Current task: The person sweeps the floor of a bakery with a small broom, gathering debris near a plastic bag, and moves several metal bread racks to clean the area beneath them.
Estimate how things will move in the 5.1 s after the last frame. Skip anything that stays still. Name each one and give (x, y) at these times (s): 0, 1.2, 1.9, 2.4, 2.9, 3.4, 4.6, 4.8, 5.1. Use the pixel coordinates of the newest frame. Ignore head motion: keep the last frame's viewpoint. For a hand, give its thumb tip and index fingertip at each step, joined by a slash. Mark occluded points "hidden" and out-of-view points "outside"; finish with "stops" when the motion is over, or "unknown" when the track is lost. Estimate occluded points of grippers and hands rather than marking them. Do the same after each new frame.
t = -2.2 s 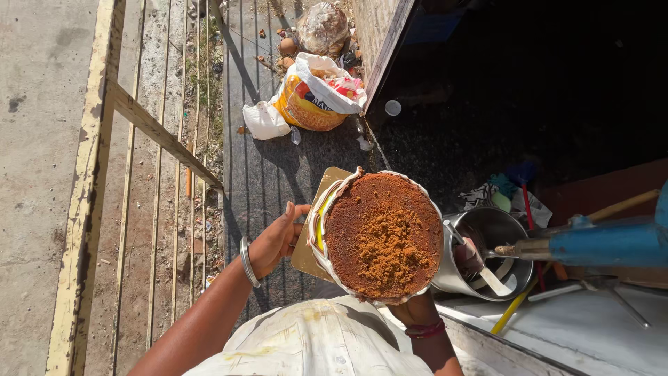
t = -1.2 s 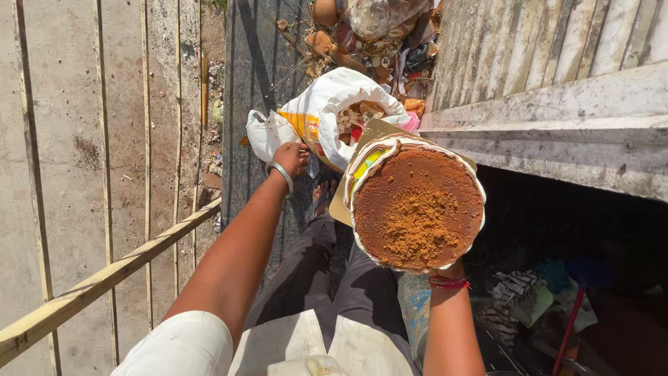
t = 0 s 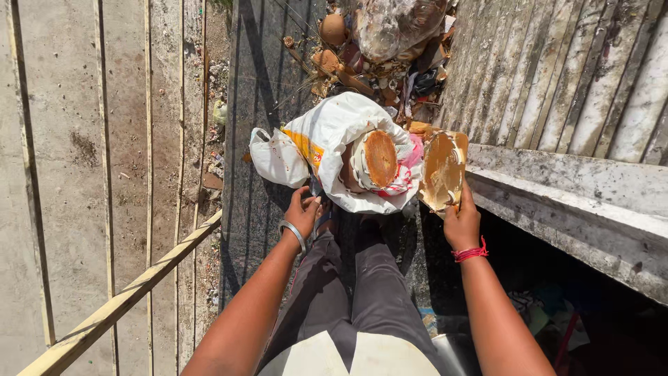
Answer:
square gold cake board: (444, 171) outside outside outside outside outside hidden hidden hidden
left hand: (320, 200)/(311, 189) outside/(397, 365) outside outside outside outside outside outside outside
right hand: (452, 207)/(464, 179) outside outside outside outside outside outside outside outside

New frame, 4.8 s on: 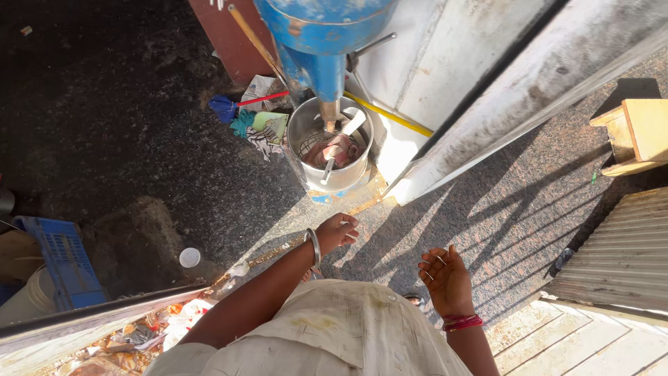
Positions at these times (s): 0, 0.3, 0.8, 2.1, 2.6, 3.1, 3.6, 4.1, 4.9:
left hand: (356, 223)/(355, 223) (410, 238)/(407, 238) (503, 215)/(494, 221) outside outside outside outside outside outside
right hand: (453, 246)/(433, 254) (512, 258)/(495, 263) (596, 245)/(584, 246) outside outside outside outside outside outside

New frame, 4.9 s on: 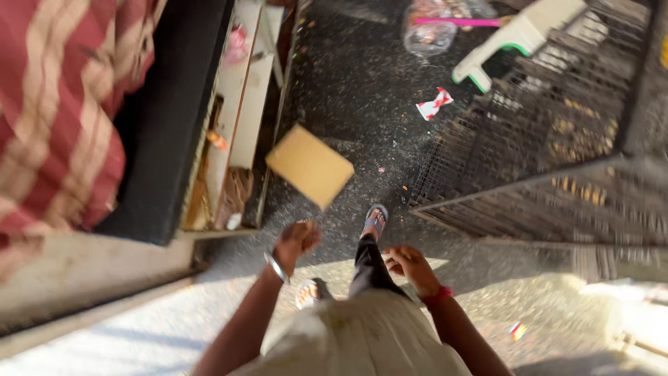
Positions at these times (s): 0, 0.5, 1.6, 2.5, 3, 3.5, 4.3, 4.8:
left hand: (306, 223)/(312, 224) (336, 165)/(339, 169) (293, 8)/(301, 22) outside outside outside outside outside
right hand: (394, 249)/(387, 251) (430, 145)/(423, 151) (386, 39)/(379, 45) outside outside outside outside (458, 6)/(454, 9)

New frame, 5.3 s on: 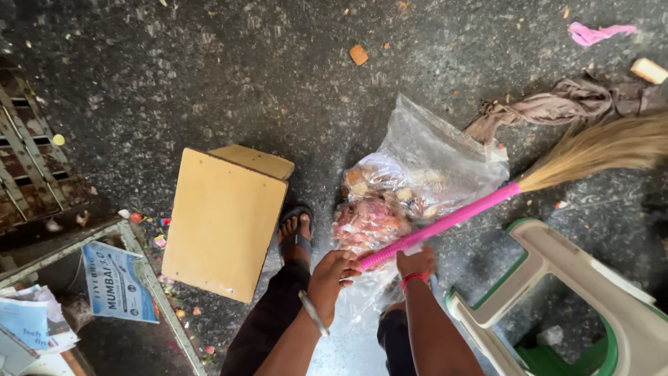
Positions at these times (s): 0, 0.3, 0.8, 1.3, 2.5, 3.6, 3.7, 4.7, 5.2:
grass broom with pink handle: (509, 191) (508, 187) (538, 198) (183, 155) (423, 36) (260, 49) (331, 59) (15, 124) (361, 32)
left hand: (346, 255)/(353, 258) (349, 266)/(352, 269) (315, 250)/(321, 250) (152, 260)/(178, 243) (241, 257)/(266, 238) (238, 267)/(254, 257) (246, 264)/(261, 255) (257, 253)/(275, 243) (272, 257)/(290, 247)
right hand: (405, 240)/(404, 241) (387, 243)/(389, 244) (434, 252)/(418, 264) (252, 351)/(250, 335) (353, 154)/(358, 148) (239, 200)/(250, 180) (258, 204)/(270, 192) (79, 218)/(75, 188) (277, 145)/(280, 147)

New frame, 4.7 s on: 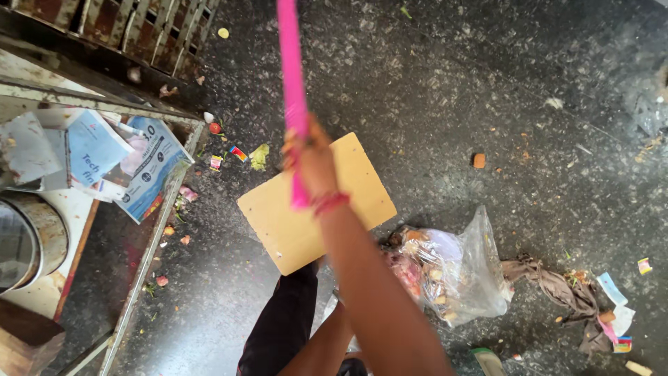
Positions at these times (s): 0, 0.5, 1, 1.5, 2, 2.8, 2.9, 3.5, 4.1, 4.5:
grass broom with pink handle: (288, 26) (539, 166) (434, 155) outside (507, 259) outside outside outside outside outside
left hand: (353, 250)/(362, 249) (358, 260)/(365, 260) (376, 291)/(389, 270) outside/(418, 373) outside/(348, 336) (477, 367)/(467, 304) outside/(479, 353) outside (151, 309)/(162, 270) outside
right hand: (293, 134)/(301, 109) (473, 205)/(473, 207) (383, 297)/(398, 273) outside outside outside outside outside outside outside

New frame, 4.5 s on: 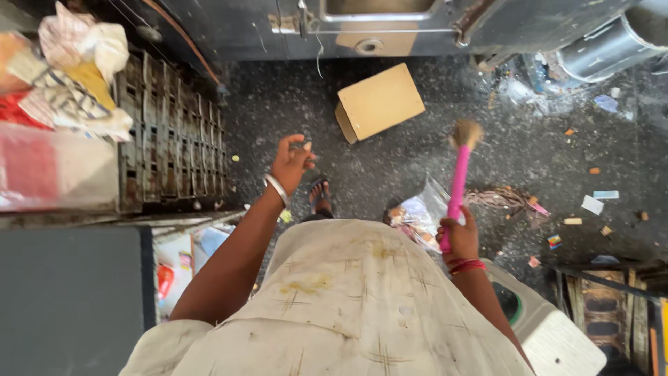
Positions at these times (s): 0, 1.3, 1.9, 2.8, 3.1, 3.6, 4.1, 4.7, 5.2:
grass broom with pink handle: (460, 169) (472, 78) (493, 78) (451, 77) (466, 136) (520, 243) (472, 175) (434, 204) (438, 343)
left hand: (308, 148)/(303, 140) (375, 51)/(376, 57) (342, 32)/(346, 38) (368, 49)/(370, 55) (411, 57)/(409, 66) (485, 100)/(476, 109) (458, 100)/(449, 106) (445, 180)/(435, 183) (460, 244)/(449, 246)
right hand: (445, 221)/(459, 204) (470, 118)/(478, 116) (495, 103)/(492, 106) (461, 123)/(465, 118) (460, 192)/(468, 190) (443, 283)/(462, 289) (372, 208)/(391, 216) (365, 252)/(386, 255) outside

